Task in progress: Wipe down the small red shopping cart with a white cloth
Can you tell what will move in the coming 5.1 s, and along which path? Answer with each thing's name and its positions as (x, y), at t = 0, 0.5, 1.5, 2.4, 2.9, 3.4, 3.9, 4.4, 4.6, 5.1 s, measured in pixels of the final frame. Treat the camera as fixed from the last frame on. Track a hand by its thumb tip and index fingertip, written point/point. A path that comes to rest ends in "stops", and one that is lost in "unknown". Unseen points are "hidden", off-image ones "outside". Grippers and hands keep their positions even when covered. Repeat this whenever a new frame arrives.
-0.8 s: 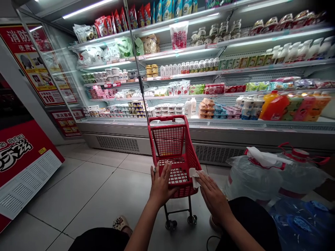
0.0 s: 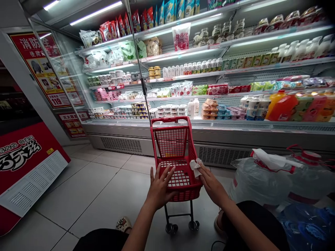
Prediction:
small red shopping cart: (175, 160) (169, 161) (164, 162) (175, 158) (180, 155) stops
white cloth: (195, 167) (187, 182) (170, 187) (180, 172) (182, 168) (183, 166) (173, 175) (180, 166) (172, 175) (178, 166)
left hand: (176, 189)/(174, 168) (178, 187)/(179, 171) (154, 187)/(156, 170) (159, 178)/(160, 161) (179, 184)/(173, 165) (173, 186)/(164, 165) (168, 189)/(163, 165) (172, 188)/(163, 164) (168, 188)/(163, 164) (174, 185)/(163, 162)
right hand: (202, 176)/(196, 164) (191, 196)/(183, 184) (171, 201)/(162, 194) (185, 181)/(176, 173) (184, 178)/(178, 167) (186, 175)/(178, 167) (173, 193)/(164, 183) (180, 177)/(173, 168) (173, 191)/(163, 183) (178, 179)/(171, 170)

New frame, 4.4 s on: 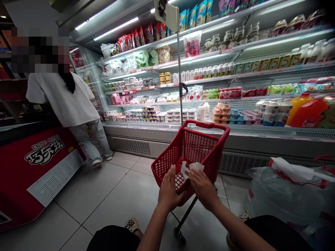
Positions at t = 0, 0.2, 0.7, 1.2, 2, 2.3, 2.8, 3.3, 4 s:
white cloth: (192, 169) (183, 178) (189, 170) (197, 164) (188, 170) (191, 165) (191, 165) (185, 171) (203, 161)
left hand: (184, 191)/(175, 167) (179, 191)/(174, 167) (185, 189)/(174, 165) (183, 187)/(173, 164) (181, 188)/(171, 165) (180, 190)/(170, 165) (174, 183)/(165, 163) (168, 185)/(160, 164) (175, 188)/(179, 170)
right hand: (192, 181)/(184, 171) (184, 195)/(174, 185) (189, 183)/(182, 174) (198, 173)/(191, 164) (189, 183)/(182, 173) (194, 175)/(186, 167) (191, 176)/(185, 167) (188, 181)/(179, 173) (207, 170)/(199, 159)

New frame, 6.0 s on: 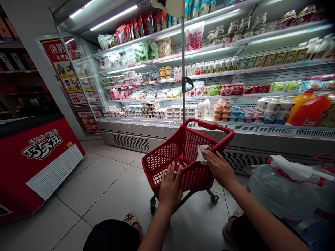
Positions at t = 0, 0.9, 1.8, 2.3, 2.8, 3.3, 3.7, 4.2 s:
white cloth: (203, 154) (206, 159) (186, 170) (196, 163) (193, 161) (187, 170) (188, 180) (189, 181)
left hand: (179, 187)/(182, 167) (173, 185)/(168, 167) (174, 184)/(169, 166) (168, 190)/(164, 170) (168, 189)/(167, 173) (168, 189)/(166, 171) (171, 186)/(170, 169) (180, 193)/(178, 176)
right hand: (208, 162)/(202, 153) (204, 169)/(198, 158) (187, 182)/(178, 172) (200, 174)/(192, 164) (192, 172)/(187, 161) (191, 183)/(184, 171) (189, 196)/(182, 182) (193, 194)/(184, 181)

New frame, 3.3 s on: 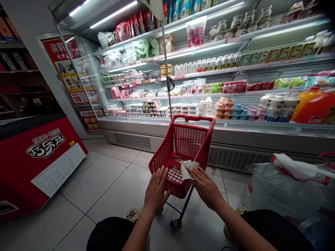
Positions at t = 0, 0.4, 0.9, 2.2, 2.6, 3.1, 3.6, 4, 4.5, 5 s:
small red shopping cart: (183, 155) (184, 154) (189, 153) (190, 155) (188, 153) (188, 156) (188, 156) (189, 158) stops
white cloth: (189, 169) (190, 178) (190, 179) (223, 171) (209, 176) (217, 181) (207, 173) (224, 174) (200, 164) (229, 170)
left hand: (170, 187)/(167, 169) (173, 184)/(171, 167) (181, 191)/(180, 174) (185, 188)/(191, 175) (193, 194)/(200, 177) (184, 179)/(191, 163) (191, 181)/(197, 165) (184, 172)/(189, 156) (189, 176)/(191, 158) (189, 177)/(196, 162)
right hand: (192, 181)/(186, 170) (190, 194)/(184, 180) (194, 192)/(186, 180) (223, 185)/(221, 171) (208, 192)/(206, 177) (215, 199)/(213, 183) (208, 187)/(203, 173) (224, 191)/(222, 175) (199, 175)/(195, 163) (226, 185)/(225, 170)

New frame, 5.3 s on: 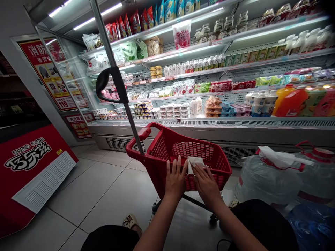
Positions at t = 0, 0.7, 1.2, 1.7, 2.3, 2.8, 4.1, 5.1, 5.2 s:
white cloth: (195, 164) (196, 163) (220, 168) (191, 164) (224, 168) (193, 165) (172, 158) (223, 163) (229, 164)
left hand: (184, 177)/(187, 160) (184, 178)/(187, 160) (181, 179)/(184, 160) (183, 178)/(184, 160) (182, 179)/(184, 161) (175, 178)/(180, 160) (162, 166)/(165, 152) (163, 171)/(170, 157) (163, 171)/(170, 157)
right hand: (193, 177)/(190, 164) (195, 176)/(191, 164) (220, 182)/(218, 168) (188, 176)/(184, 164) (223, 183)/(222, 169) (193, 178)/(189, 165) (172, 168)/(166, 158) (225, 176)/(220, 164) (230, 176)/(226, 164)

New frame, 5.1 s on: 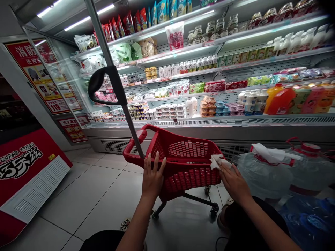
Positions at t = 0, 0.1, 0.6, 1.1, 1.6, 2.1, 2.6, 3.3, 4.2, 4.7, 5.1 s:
small red shopping cart: (177, 162) (176, 162) (168, 159) (163, 161) (160, 159) (160, 160) (161, 159) (164, 155) (160, 159) stops
white cloth: (218, 162) (224, 162) (200, 168) (206, 167) (205, 177) (203, 175) (200, 167) (195, 169) (190, 176) (187, 169) (176, 181)
left hand: (159, 173)/(167, 158) (159, 173)/(166, 158) (185, 180)/(190, 165) (172, 183)/(182, 168) (174, 184)/(181, 168) (173, 185)/(181, 170) (175, 179)/(178, 166) (184, 188)/(177, 169) (170, 195)/(169, 177) (171, 194)/(172, 175) (171, 192)/(164, 172)
right hand: (220, 174)/(216, 163) (225, 174)/(221, 163) (200, 184)/(194, 170) (213, 178)/(207, 166) (207, 193)/(202, 178) (212, 185)/(203, 176) (204, 178)/(198, 168) (202, 177)/(192, 169) (200, 181)/(187, 176) (191, 180)/(183, 174) (182, 195)/(171, 186)

